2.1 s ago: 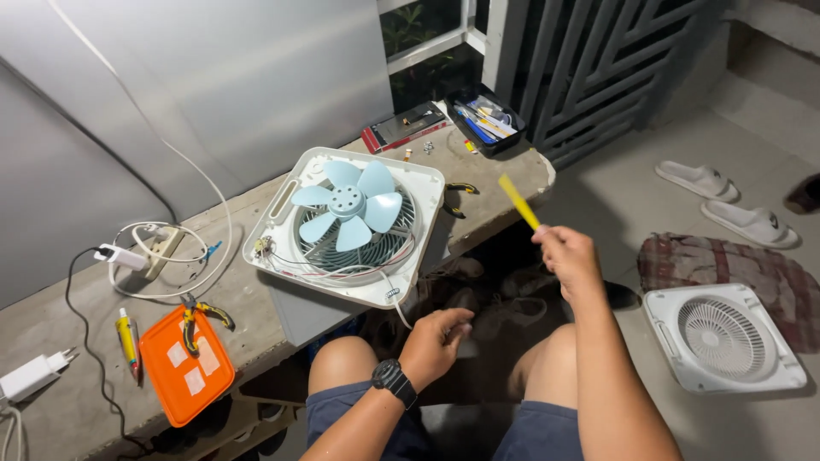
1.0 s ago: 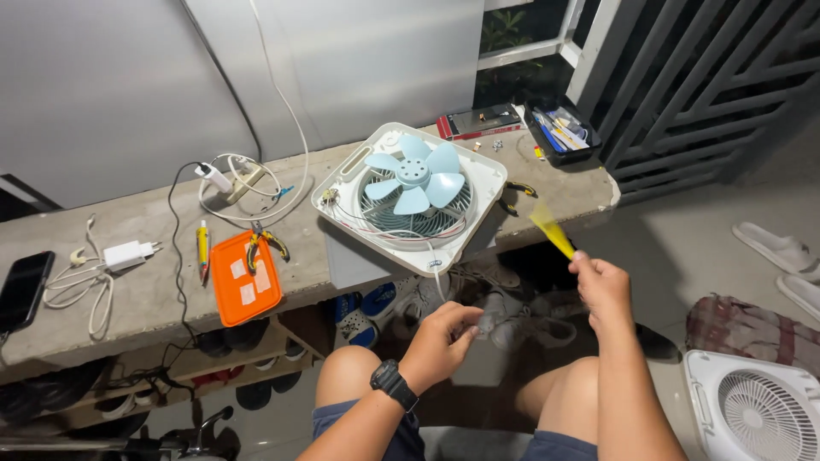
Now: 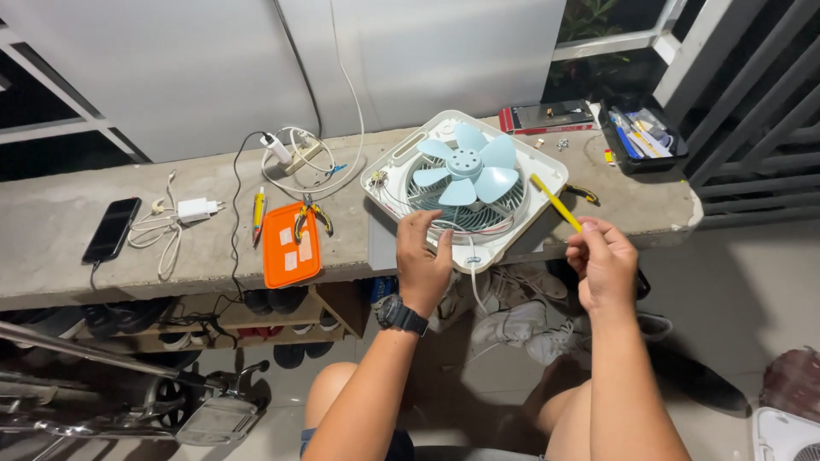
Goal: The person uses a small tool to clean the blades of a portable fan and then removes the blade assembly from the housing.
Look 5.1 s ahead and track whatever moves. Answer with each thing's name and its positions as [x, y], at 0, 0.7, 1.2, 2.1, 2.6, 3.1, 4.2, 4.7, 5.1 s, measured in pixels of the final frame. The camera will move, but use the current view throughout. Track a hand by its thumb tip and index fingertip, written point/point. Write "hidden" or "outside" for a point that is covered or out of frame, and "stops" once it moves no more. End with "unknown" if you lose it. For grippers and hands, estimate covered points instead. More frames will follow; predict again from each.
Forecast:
yellow toothbrush: [560, 206] [531, 217] [502, 218] [548, 194] [550, 195] [549, 187] [549, 187] [515, 209] [524, 213]
left hand: [447, 229]/[439, 210] [459, 207]/[455, 191] [430, 194]/[435, 184] [426, 192]/[429, 183] [419, 190]/[423, 179] [417, 191]/[422, 180] [408, 175]/[413, 161] [407, 177]/[413, 163] [404, 180]/[410, 165]
right hand: [585, 224]/[582, 221] [569, 204]/[565, 208] [516, 225]/[517, 220] [570, 205]/[571, 195] [567, 203]/[568, 193] [568, 197]/[563, 187] [573, 195]/[565, 188] [532, 211]/[526, 208] [541, 211]/[537, 211]

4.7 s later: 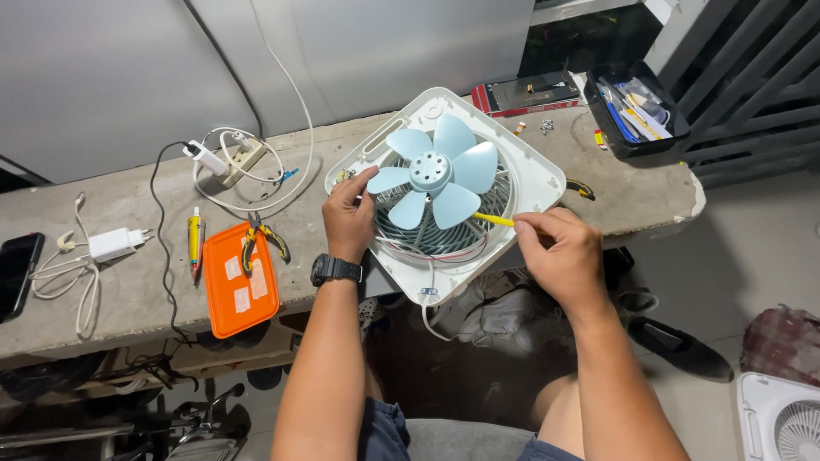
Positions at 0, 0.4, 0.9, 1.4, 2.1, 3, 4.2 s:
yellow toothbrush: [502, 222] [513, 227] [497, 231] [505, 226] [503, 235] [516, 244] [498, 249]
right hand: [523, 223]/[515, 220] [534, 224]/[529, 224] [510, 234]/[504, 236] [524, 227]/[514, 225] [521, 234]/[512, 236] [533, 249]/[532, 252] [524, 243]/[517, 238]

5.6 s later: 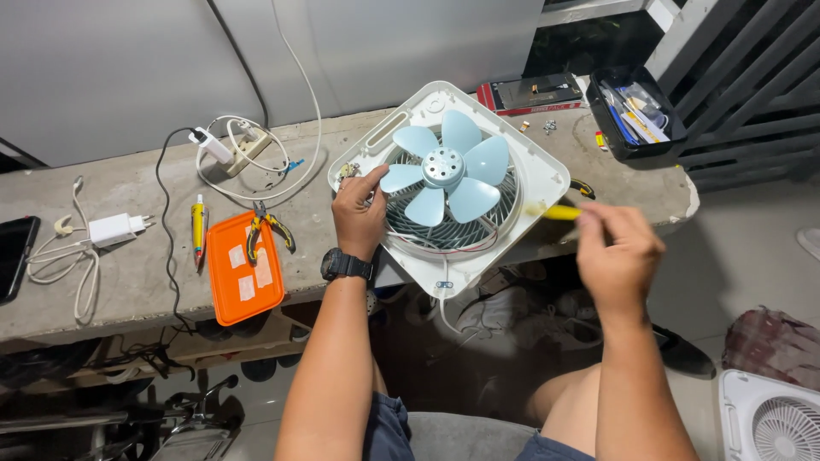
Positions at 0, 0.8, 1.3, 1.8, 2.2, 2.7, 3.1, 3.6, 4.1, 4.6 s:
yellow toothbrush: [561, 213] [509, 255] [574, 224] [549, 222] [491, 237] [475, 225] [476, 235] [496, 221] [532, 210] [533, 208]
light blue fan blade assembly: [443, 166] [450, 166] [454, 168] stops
left hand: [380, 184]/[385, 166] [432, 228]/[413, 204] [445, 274]/[435, 284] [410, 276]/[395, 270] [402, 269]/[395, 267] [402, 264]/[394, 264] [405, 268]/[398, 269] [400, 264]/[392, 266] [387, 254]/[383, 255] [378, 247]/[380, 242]
right hand: [586, 211]/[580, 209] [537, 261]/[534, 252] [607, 236]/[606, 226] [590, 230]/[588, 221] [507, 240]/[500, 241] [500, 231]/[487, 231] [502, 239]/[493, 235] [517, 220]/[502, 219] [552, 212]/[550, 206] [549, 212]/[551, 203]

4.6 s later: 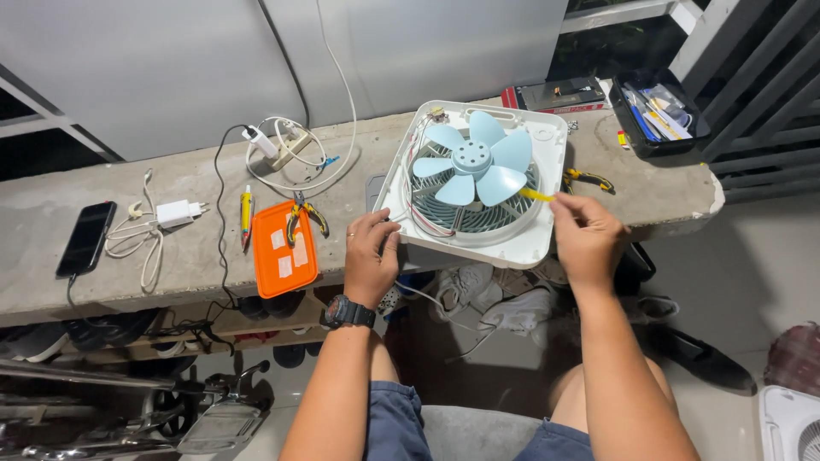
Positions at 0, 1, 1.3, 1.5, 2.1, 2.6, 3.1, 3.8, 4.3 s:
yellow toothbrush: [542, 197] [523, 208] [491, 216] [515, 208] [501, 221] [513, 211] [525, 211] [553, 203] [648, 184]
left hand: [396, 232]/[399, 228] [434, 199]/[429, 181] [448, 206]/[417, 171] [461, 213]/[410, 167] [417, 186]/[406, 167] [420, 188]/[415, 170] [427, 193]/[408, 165] [423, 184]/[411, 165] [420, 186]/[408, 168]
right hand: [557, 201]/[559, 193] [541, 216]/[537, 211] [515, 223]/[509, 220] [525, 216]/[523, 213] [528, 228]/[523, 225] [537, 221]/[533, 217] [550, 219]/[548, 218] [574, 208]/[570, 204] [664, 201]/[667, 193]

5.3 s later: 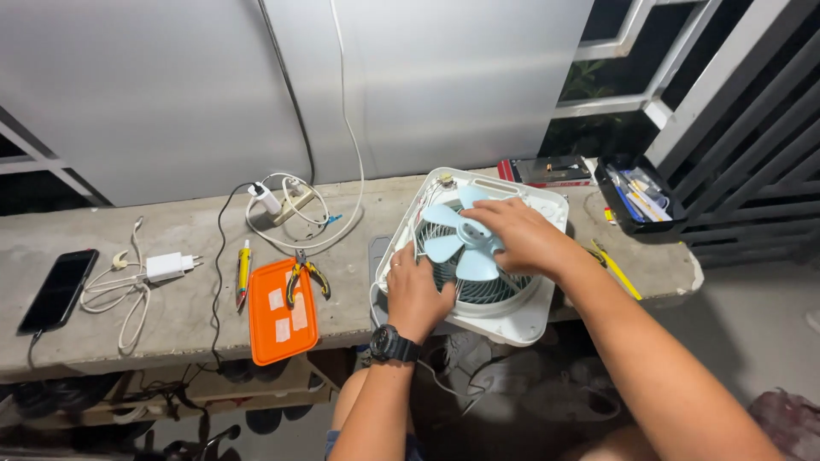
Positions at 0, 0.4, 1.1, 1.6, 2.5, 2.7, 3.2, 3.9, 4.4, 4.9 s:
white fan housing with motor: [474, 256] [470, 253] [492, 253] [482, 263] [463, 336] [459, 333] [430, 323] [430, 306] stops
light blue fan blade assembly: [475, 233] [467, 232] [520, 231] [525, 238] [501, 288] [497, 286] [482, 292] [435, 274] [429, 279] [424, 284]
left hand: [449, 282]/[428, 262] [451, 283]/[436, 257] [448, 317]/[387, 288] [453, 337]/[430, 260] [449, 344]/[421, 281] [447, 341]/[422, 281] [412, 360]/[400, 386] [369, 306]/[347, 279] [373, 331]/[378, 312] [421, 327]/[415, 280]
right hand: [501, 253]/[468, 217] [475, 255]/[445, 216] [498, 225]/[498, 199] [521, 264]/[526, 235] [509, 315]/[504, 269] [506, 316]/[502, 270] [478, 304]/[483, 264] [425, 284]/[436, 257] [418, 303]/[419, 264] [433, 308]/[411, 271]

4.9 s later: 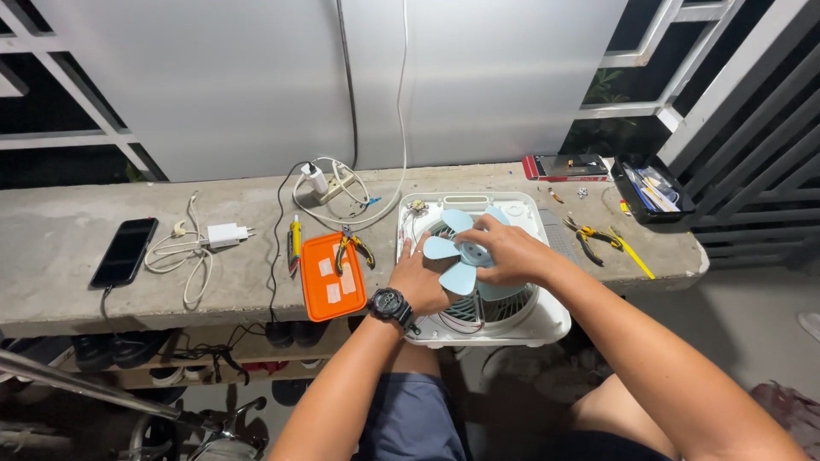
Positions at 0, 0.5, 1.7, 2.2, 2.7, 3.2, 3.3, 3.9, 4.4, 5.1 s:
light blue fan blade assembly: [471, 252] [466, 247] [532, 216] [604, 242] [607, 270] [627, 310] [627, 321] [650, 348] [655, 346] [638, 335]
left hand: [468, 289]/[459, 252] [478, 271]/[465, 254] [482, 284]/[470, 246] [481, 288]/[461, 247] [481, 294]/[459, 254] [520, 305]/[515, 278] [553, 326]/[550, 304] [628, 354]/[625, 325] [703, 450]/[655, 394] [624, 343]/[623, 341]
right hand: [480, 272]/[459, 242] [473, 270]/[457, 244] [522, 227]/[516, 193] [632, 238]/[595, 232] [635, 272]/[601, 247] [658, 311]/[629, 292] [659, 323]/[633, 310] [693, 347]/[646, 331] [709, 342]/[657, 322] [664, 323]/[639, 325]

